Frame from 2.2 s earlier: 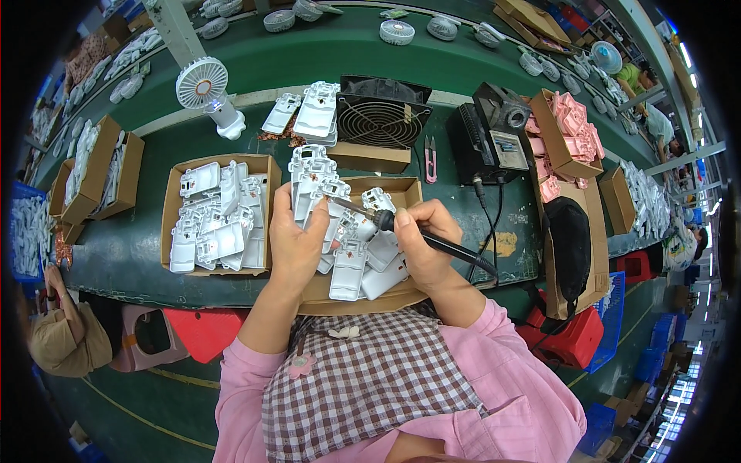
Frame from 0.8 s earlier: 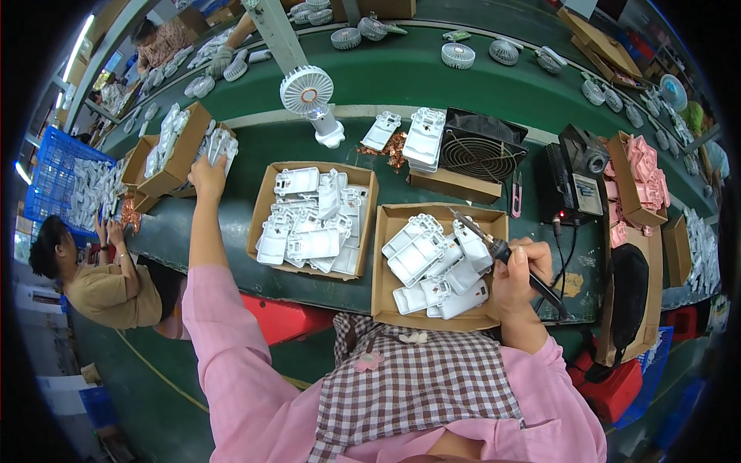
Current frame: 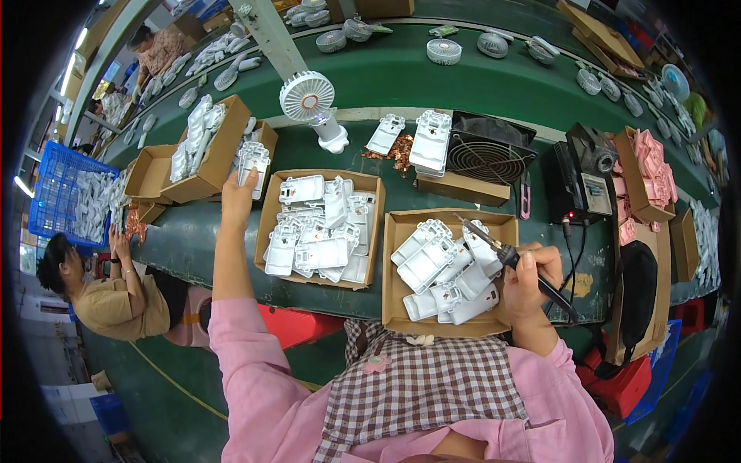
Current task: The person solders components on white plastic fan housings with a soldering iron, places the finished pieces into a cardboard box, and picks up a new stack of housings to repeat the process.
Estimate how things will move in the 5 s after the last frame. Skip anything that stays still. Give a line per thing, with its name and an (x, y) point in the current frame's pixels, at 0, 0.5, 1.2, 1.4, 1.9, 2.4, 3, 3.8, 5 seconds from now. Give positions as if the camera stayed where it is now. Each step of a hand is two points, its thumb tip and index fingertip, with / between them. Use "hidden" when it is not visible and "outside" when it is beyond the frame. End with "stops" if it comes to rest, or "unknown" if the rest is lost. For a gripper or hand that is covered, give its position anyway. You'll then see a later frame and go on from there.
stack of white plastic housings: (250, 164) (256, 179) (291, 234) (277, 234) (349, 253) (293, 237) (305, 238) (297, 234) (299, 81)
cardboard box partly filled with white housings: (254, 160) (273, 160) stops
cardboard box heaped with white housings: (208, 147) (231, 146) stops
left hand: (254, 171)/(253, 169) (260, 188)/(259, 189) (291, 245)/(269, 228) (276, 239)/(267, 225) (346, 266)/(334, 243) (290, 238)/(287, 228) (315, 249)/(301, 222) (297, 255)/(282, 219) (308, 96)/(301, 67)

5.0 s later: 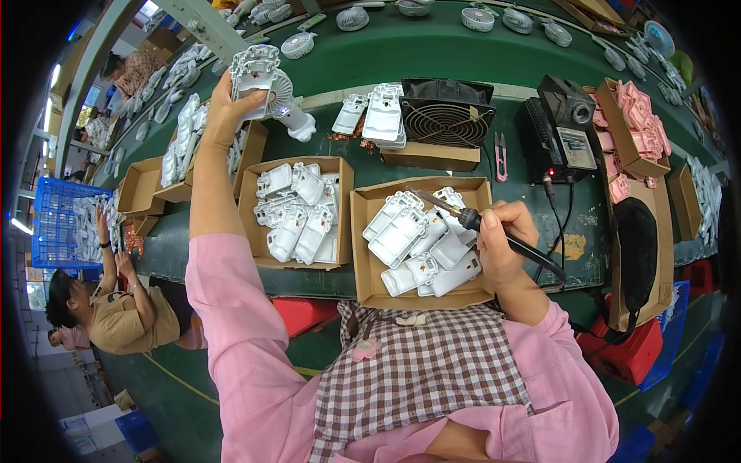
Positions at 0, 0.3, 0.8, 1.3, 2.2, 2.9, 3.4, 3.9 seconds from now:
soldering iron: (484, 228) (486, 227) (486, 226) (498, 228) (470, 233) (470, 231) (469, 231) hidden
stack of white plastic housings: (254, 79) (253, 81) (235, 81) (350, 192) (380, 191) (383, 193) stops
left hand: (263, 91)/(255, 66) (262, 95)/(254, 69) (245, 95)/(238, 71) (372, 212)/(359, 176) (401, 209)/(385, 182) (403, 212)/(386, 183) unknown
right hand: (483, 216)/(489, 223) (485, 215)/(491, 223) (487, 215)/(492, 222) (504, 215)/(505, 220) (463, 223)/(469, 223) stops

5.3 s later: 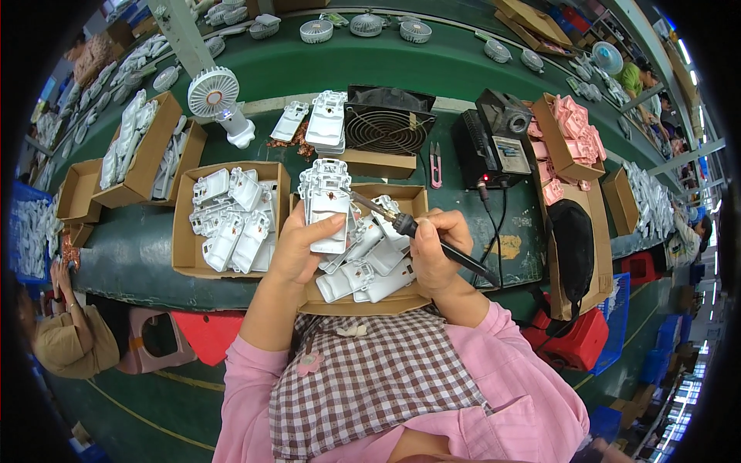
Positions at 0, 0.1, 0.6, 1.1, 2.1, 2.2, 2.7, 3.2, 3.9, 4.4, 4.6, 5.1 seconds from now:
left hand: (339, 216)/(337, 194) (333, 209)/(343, 189) (323, 195)/(326, 187) (330, 202)/(324, 190) (337, 206)/(330, 197) (337, 206)/(330, 197) (338, 207)/(330, 195) (329, 205)/(321, 187) (326, 207)/(319, 197) (330, 210)/(324, 200) stops

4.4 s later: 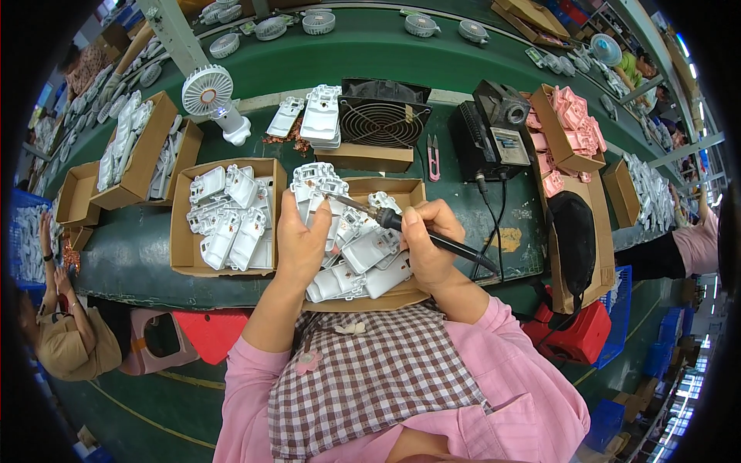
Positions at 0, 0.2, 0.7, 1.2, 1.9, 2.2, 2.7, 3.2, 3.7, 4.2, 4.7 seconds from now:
stack of white plastic housings: (317, 192) (320, 193) (320, 193) (286, 183) (319, 191) (320, 191) (322, 191) (323, 192) (327, 192) (325, 192) (286, 190)
left hand: (327, 205)/(320, 195) (330, 204)/(321, 193) (328, 206)/(320, 194) (285, 190)/(280, 176) (324, 199)/(310, 185) (321, 199)/(307, 186) unknown
right hand: (407, 213)/(413, 224) (406, 213)/(412, 225) (402, 213)/(406, 224) (420, 219)/(423, 226) (423, 219)/(424, 221) (407, 218)/(412, 223) (400, 218)/(404, 223) (406, 215)/(410, 222) (404, 213)/(408, 221) (411, 211)/(413, 221) (422, 215)/(423, 221)

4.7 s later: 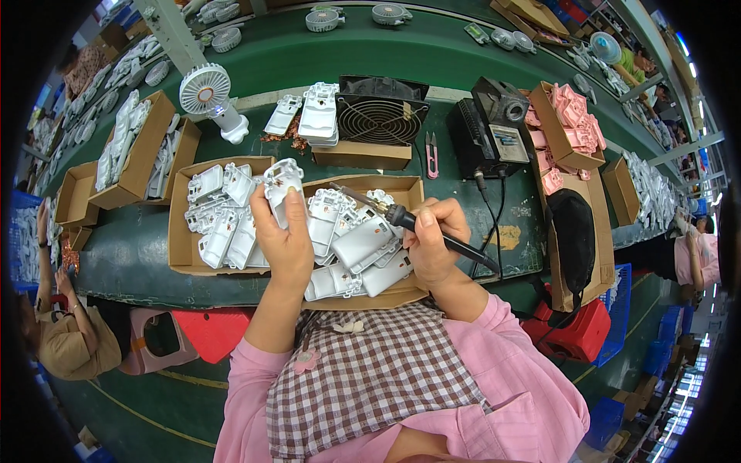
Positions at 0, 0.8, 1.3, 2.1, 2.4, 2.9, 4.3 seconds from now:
stack of white plastic housings: (284, 189) (320, 199) (321, 198) (326, 200) (322, 205) hidden hidden
stack of white plastic housings: hidden hidden hidden hidden hidden (226, 233) (221, 184)
left hand: (294, 192)/(276, 182) (318, 196)/(324, 194) (319, 198)/(325, 196) (323, 202)/(329, 200) (323, 207)/(324, 198) (225, 238)/(210, 226) (232, 171)/(226, 172)
right hand: (421, 213)/(422, 219) (400, 211)/(404, 220) (407, 209)/(410, 218) (406, 208)/(410, 217) (424, 208)/(425, 218) (415, 204)/(418, 216) (407, 203)/(409, 211)

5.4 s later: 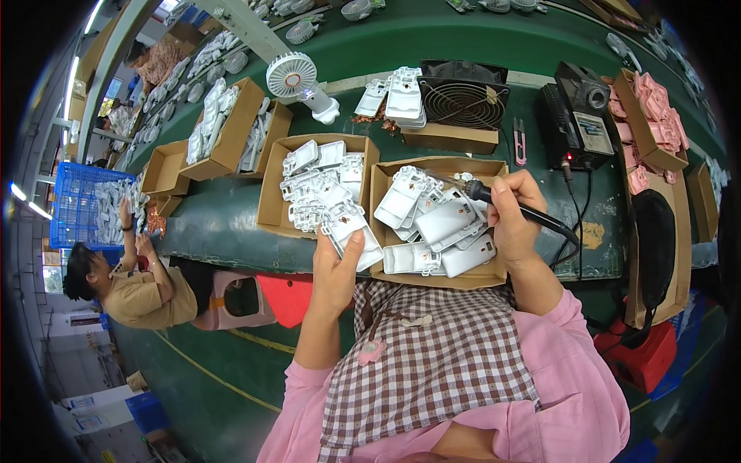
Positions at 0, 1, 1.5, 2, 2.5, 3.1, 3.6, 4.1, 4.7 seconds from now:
soldering iron: (494, 198) (499, 201) (496, 200) (496, 199) (498, 200) (500, 199) (511, 201) (498, 211) (491, 209)
stack of white plastic housings: (347, 231) (286, 212) (285, 210) (275, 184) (320, 167) (309, 170) (404, 197) (404, 175) hidden
shallow cardboard box of white housings: (317, 189) (297, 201) (297, 201) stops
left hand: (355, 231)/(343, 215) (290, 232)/(273, 223) (289, 230)/(261, 195) (272, 185)/(281, 178) (331, 166)/(309, 163) (315, 179)/(315, 155) (415, 217)/(415, 176) (421, 188)/(399, 157) unknown
right hand: (496, 182)/(499, 192) (500, 183)/(503, 195) (499, 183)/(500, 195) (500, 185)/(500, 195) (501, 185)/(501, 194) (504, 184)/(506, 195) (520, 189)/(517, 196) (503, 198)/(504, 205) (494, 195)/(495, 204)

